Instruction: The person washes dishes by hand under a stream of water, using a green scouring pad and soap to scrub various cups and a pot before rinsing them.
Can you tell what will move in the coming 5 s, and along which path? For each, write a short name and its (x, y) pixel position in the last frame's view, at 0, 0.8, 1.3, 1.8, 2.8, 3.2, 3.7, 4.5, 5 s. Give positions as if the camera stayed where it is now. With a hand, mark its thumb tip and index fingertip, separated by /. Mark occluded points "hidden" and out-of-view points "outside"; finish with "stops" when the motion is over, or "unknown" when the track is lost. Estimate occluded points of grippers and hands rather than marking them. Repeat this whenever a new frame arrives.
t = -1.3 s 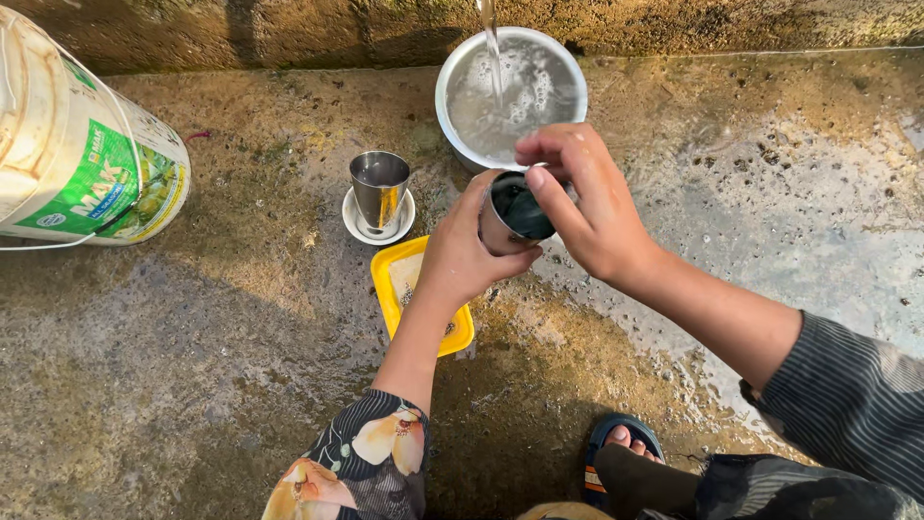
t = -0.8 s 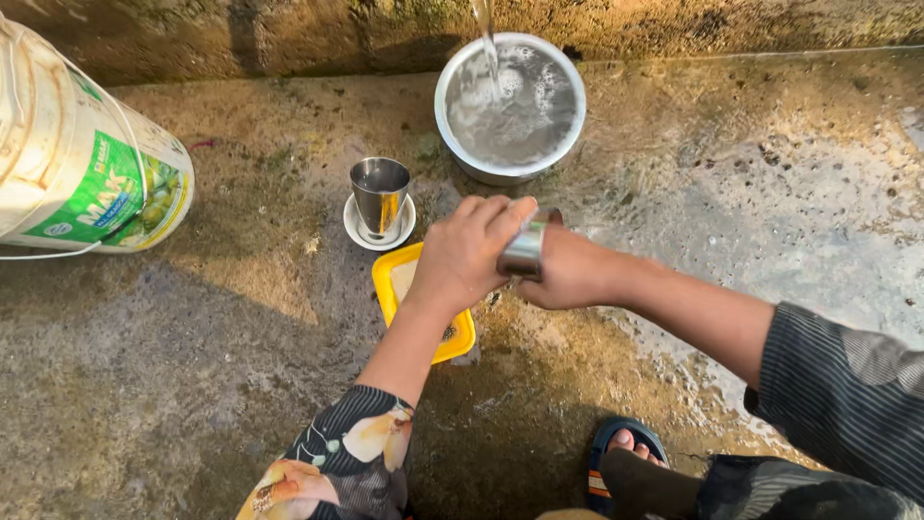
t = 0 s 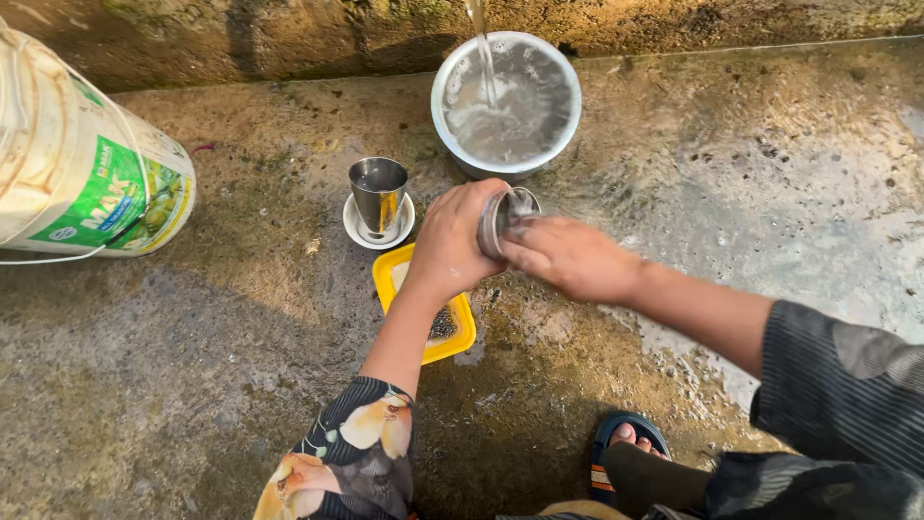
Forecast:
stainless steel tumbler: (498, 224) (497, 216) (504, 212) (505, 216) (518, 219) (513, 214) (506, 196) (485, 199) (478, 190)
green scouring pad: hidden (489, 209) (509, 203) (514, 199) (547, 205) (544, 201) (541, 190) (543, 219) (562, 232)
left hand: (512, 260)/(501, 191) (469, 201)/(490, 204) (469, 194)/(496, 202) (475, 200)/(498, 206) (468, 200)/(499, 204) (460, 203)/(495, 205) (457, 193)/(484, 197) (435, 196)/(483, 197) (432, 190)/(468, 187)
right hand: (521, 264)/(502, 242) (517, 232)/(498, 166) (530, 251)/(491, 190) (532, 244)/(495, 171) (525, 268)/(551, 182) (523, 256)/(531, 176) (516, 239)/(524, 154) (530, 229)/(533, 196) (547, 230)/(542, 196)

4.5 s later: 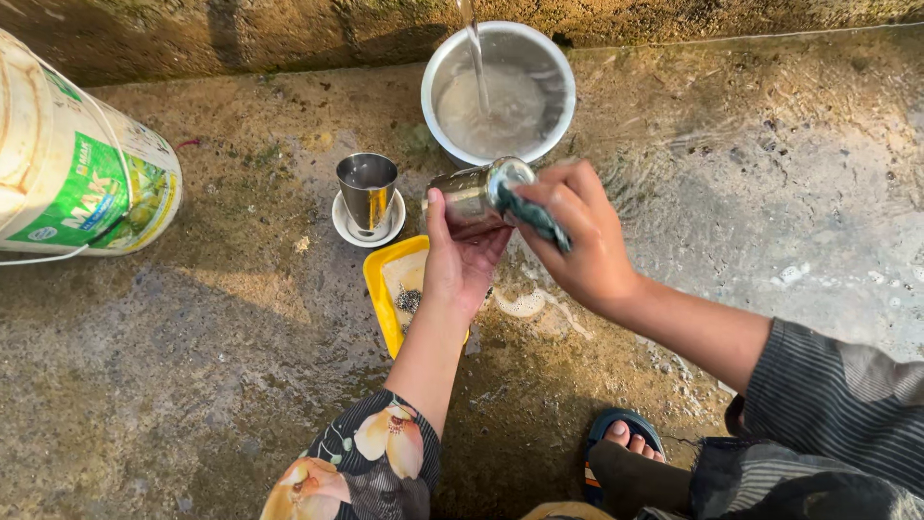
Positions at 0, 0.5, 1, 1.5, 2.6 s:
stainless steel tumbler: (479, 196) (471, 187) (494, 200) (502, 218) (496, 199)
green scouring pad: (536, 217) (556, 230) (538, 196) (532, 182) hidden
left hand: (428, 193)/(477, 194) (424, 188)/(462, 184) (442, 191)/(467, 189) (530, 250)/(494, 173) (473, 227)/(481, 163)
right hand: (523, 227)/(525, 193) (541, 228)/(535, 193) (506, 248)/(518, 175) (520, 217)/(525, 153) (498, 245)/(497, 213)

